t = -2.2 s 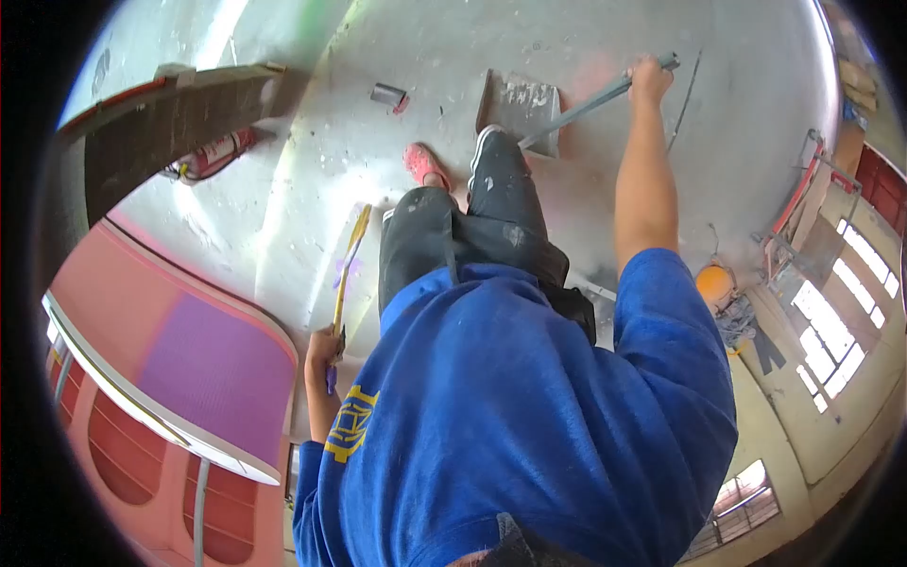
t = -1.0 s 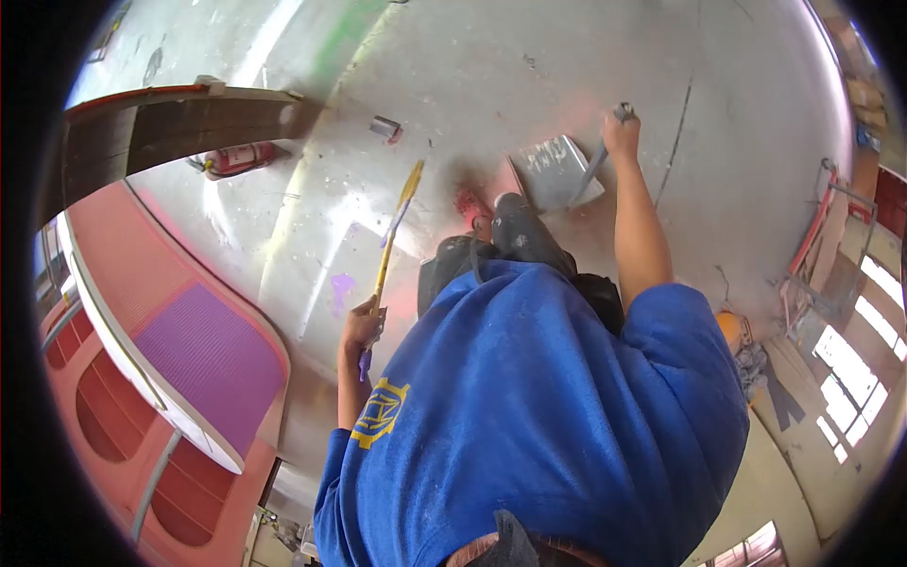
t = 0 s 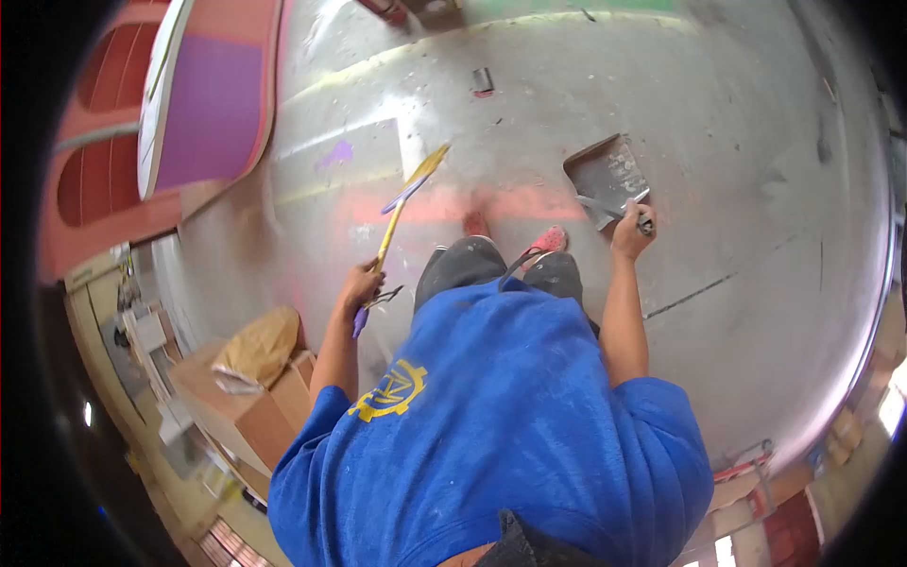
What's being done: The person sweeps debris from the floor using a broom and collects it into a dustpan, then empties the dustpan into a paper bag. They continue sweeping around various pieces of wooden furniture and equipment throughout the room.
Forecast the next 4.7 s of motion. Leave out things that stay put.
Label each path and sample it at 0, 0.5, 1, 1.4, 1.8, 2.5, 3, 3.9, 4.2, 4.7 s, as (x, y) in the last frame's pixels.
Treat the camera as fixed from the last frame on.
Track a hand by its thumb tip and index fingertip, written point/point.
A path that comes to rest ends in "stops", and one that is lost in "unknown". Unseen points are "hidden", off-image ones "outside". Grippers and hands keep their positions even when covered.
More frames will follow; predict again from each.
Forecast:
yellow-handled broom: (398, 213) (414, 261) (486, 287) (582, 335) (594, 329) (724, 391) (764, 353) (799, 286) (784, 254) (789, 265)
long-handled metal dustpan: (608, 180) (498, 245) (522, 338) (578, 366) (526, 368) (577, 323) (682, 287) (774, 247) (786, 244) (784, 244)
left hand: (383, 276)/(381, 259) (412, 308)/(409, 286) (483, 337)/(489, 308) (550, 349)/(557, 326) (545, 393)/(553, 369) (517, 346)/(513, 338) (662, 313)/(665, 307) (772, 254)/(778, 254) (781, 252)/(783, 250) (771, 239)/(777, 238)
right hand: (632, 200)/(632, 210) (534, 233)/(536, 242) (500, 322)/(510, 316) (550, 387)/(552, 375) (556, 365)/(558, 364) (662, 423)/(659, 426) (749, 351)/(746, 354) (785, 299)/(783, 301) (774, 291)/(771, 289) (777, 296)/(775, 295)

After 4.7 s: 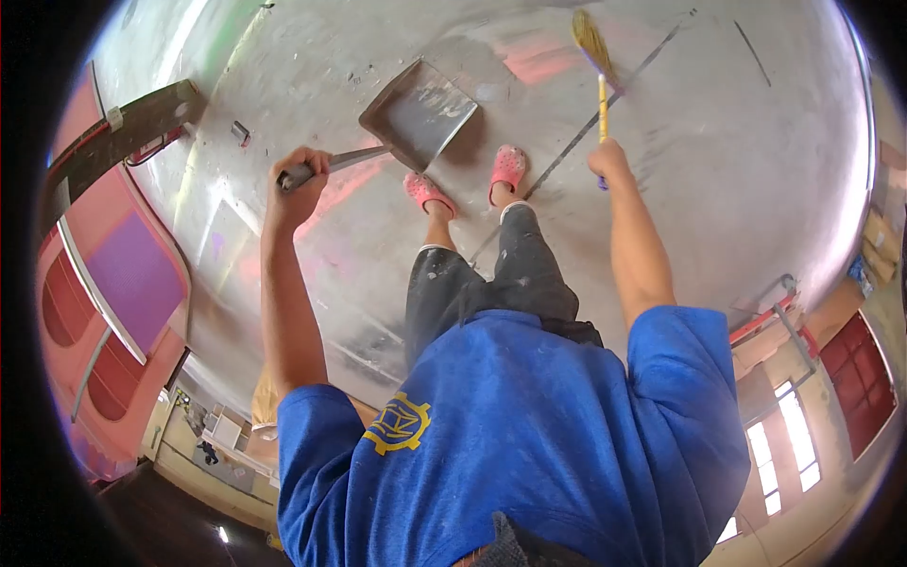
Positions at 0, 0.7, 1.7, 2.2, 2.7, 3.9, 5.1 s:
yellow-handled broom: (602, 88) (529, 88) (365, 184) (416, 177) (508, 242) (371, 251) (655, 55)
long-handled metal dustpan: (418, 118) (330, 171) (312, 186) (308, 218) (289, 260) (277, 222) (373, 131)
left hand: (320, 176)/(315, 173) (286, 218)/(280, 219) (277, 218)/(275, 215) (234, 318)/(230, 316) (210, 318)/(209, 313) (211, 289)/(210, 279) (221, 269)/(223, 269)
right hand: (595, 156)/(601, 151) (537, 155)/(544, 146) (418, 252)/(421, 235) (422, 231)/(429, 226) (503, 324)/(516, 310) (345, 283)/(347, 282) (624, 80)/(626, 85)

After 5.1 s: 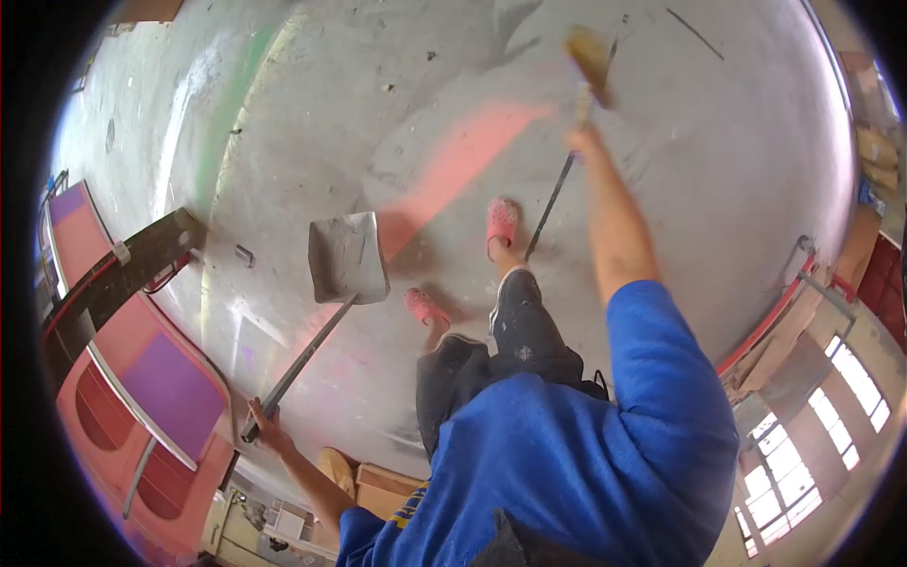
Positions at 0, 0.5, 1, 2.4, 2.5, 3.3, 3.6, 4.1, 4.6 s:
yellow-handled broom: (587, 96) (458, 25) outside (446, 8) (477, 5) (278, 215) (265, 227) (289, 396) (301, 387)
long-handled metal dustpan: (349, 261) (350, 201) (367, 102) (300, 230) (285, 234) (258, 351) (269, 390) (337, 447) (367, 459)
left hand: (251, 404)/(253, 402) (266, 361)/(273, 359) (294, 236)/(300, 245) (282, 337)/(281, 332) (264, 369)/(262, 366) (271, 431)/(270, 425) (300, 463)/(299, 460) (414, 524)/(415, 522) (404, 507)/(407, 505)
right hand: (565, 135)/(569, 139) (543, 96)/(542, 89) outside/(509, 1) (516, 53)/(519, 41) (504, 50)/(511, 50) (335, 240)/(337, 226) (304, 229)/(309, 218) (315, 381)/(313, 374) (299, 376)/(300, 367)

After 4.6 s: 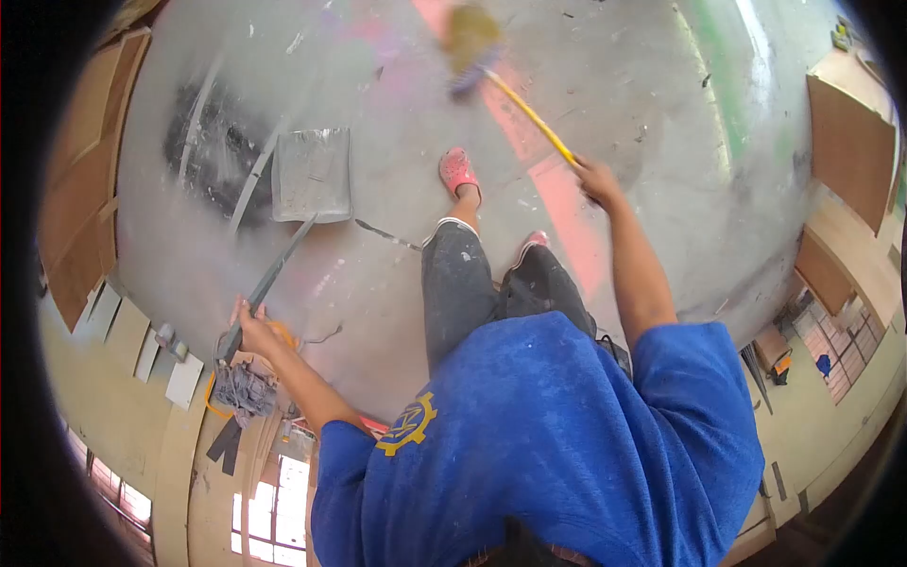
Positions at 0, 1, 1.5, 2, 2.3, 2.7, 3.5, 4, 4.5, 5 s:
yellow-handled broom: (503, 88) outside outside outside outside outside outside outside outside (743, 3)
long-handled metal dustpan: (312, 179) (349, 43) (319, 67) (289, 11) outside outside outside outside outside outside
left hand: (244, 303)/(241, 301) (201, 204)/(210, 212) (259, 231)/(246, 238) (251, 216)/(242, 244) (229, 120)/(220, 146) (256, 25)/(245, 50) outside outside outside outside
right hand: (575, 163)/(572, 155) (602, 43)/(599, 39) outside outside outside outside (718, 25)/(715, 29) outside (765, 42)/(757, 39) (731, 23)/(729, 24)

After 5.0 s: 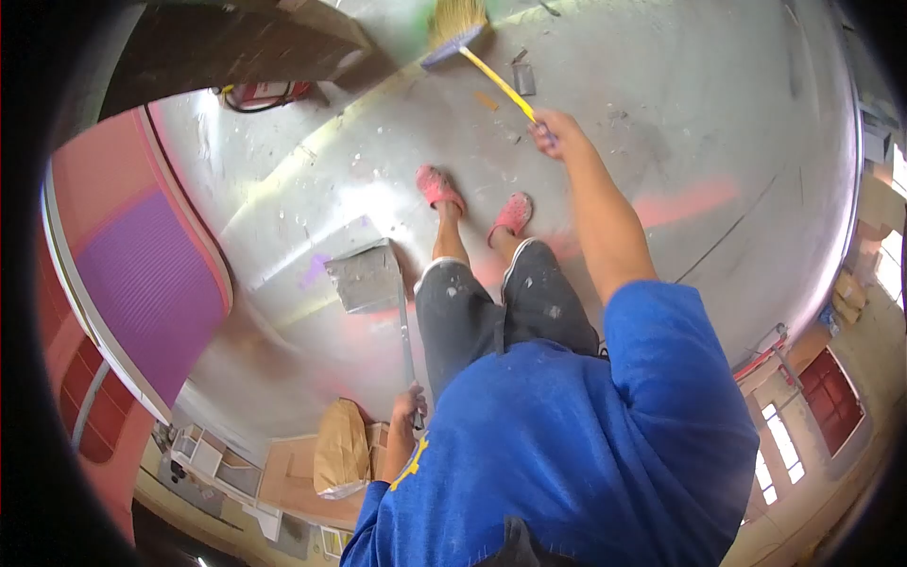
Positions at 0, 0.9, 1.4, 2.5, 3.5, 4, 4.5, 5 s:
yellow-handled broom: (478, 64) (598, 60) (482, 160) (678, 63) (744, 203) (728, 215) (700, 152) (601, 297)
long-handled metal dustpan: (367, 279) (398, 263) (400, 280) (589, 83) (693, 58) (719, 54) (720, 54) (730, 96)
left hand: (415, 382)/(423, 390) (437, 364)/(443, 374) (437, 371)/(443, 380) (490, 277)/(478, 283) outside outside outside (760, 17)/(766, 19)
right hand: (533, 123)/(534, 127) (637, 127)/(632, 132) (555, 214)/(545, 206) (674, 127)/(665, 116) (723, 203)/(721, 204) (688, 243)/(686, 242) (658, 174)/(659, 174) (577, 279)/(570, 281)

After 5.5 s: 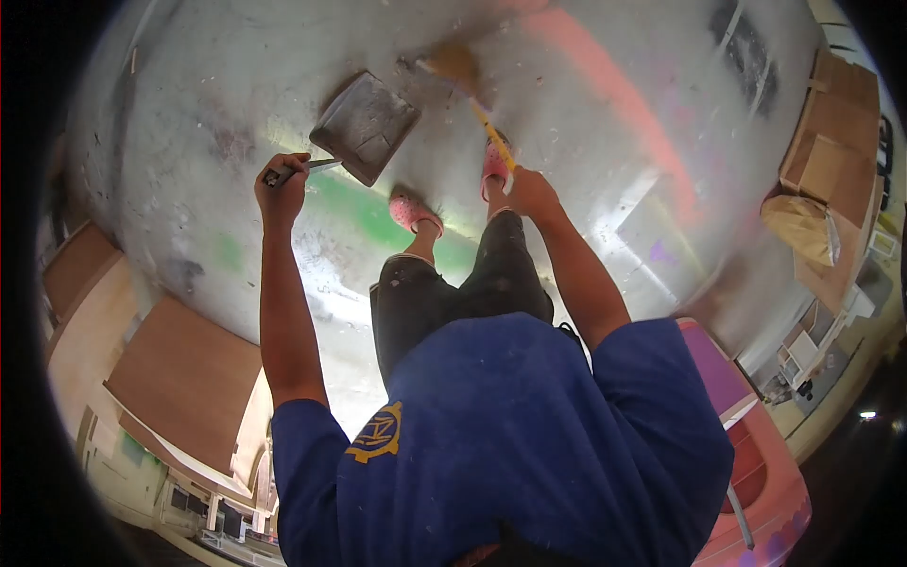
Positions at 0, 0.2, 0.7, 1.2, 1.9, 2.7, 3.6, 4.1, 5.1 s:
yellow-handled broom: (478, 108) (511, 102) (506, 72) (433, 124) (371, 162) (331, 175) (408, 77) outside (474, 173)
long-handled metal dustpan: (364, 129) (364, 122) (358, 121) (290, 194) (272, 215) (252, 281) (299, 173) (334, 129) (271, 211)
small gray metal tube offcut: (414, 65) (389, 67) (391, 66) hidden hidden hidden hidden hidden hidden
left hand: (303, 170)/(301, 168) (298, 171)/(298, 170) (280, 180)/(281, 173) (262, 235)/(261, 232) (267, 239)/(269, 233) (242, 329)/(237, 327) (257, 320)/(254, 322) (249, 235)/(241, 240) (218, 272)/(211, 274)
right hand: (519, 189)/(520, 179) (579, 191)/(573, 164) (526, 137)/(532, 132) (529, 219)/(530, 195) (477, 235)/(467, 205) (458, 252)/(449, 230) (524, 168)/(518, 132) (558, 15)/(564, 22) (463, 223)/(469, 226)

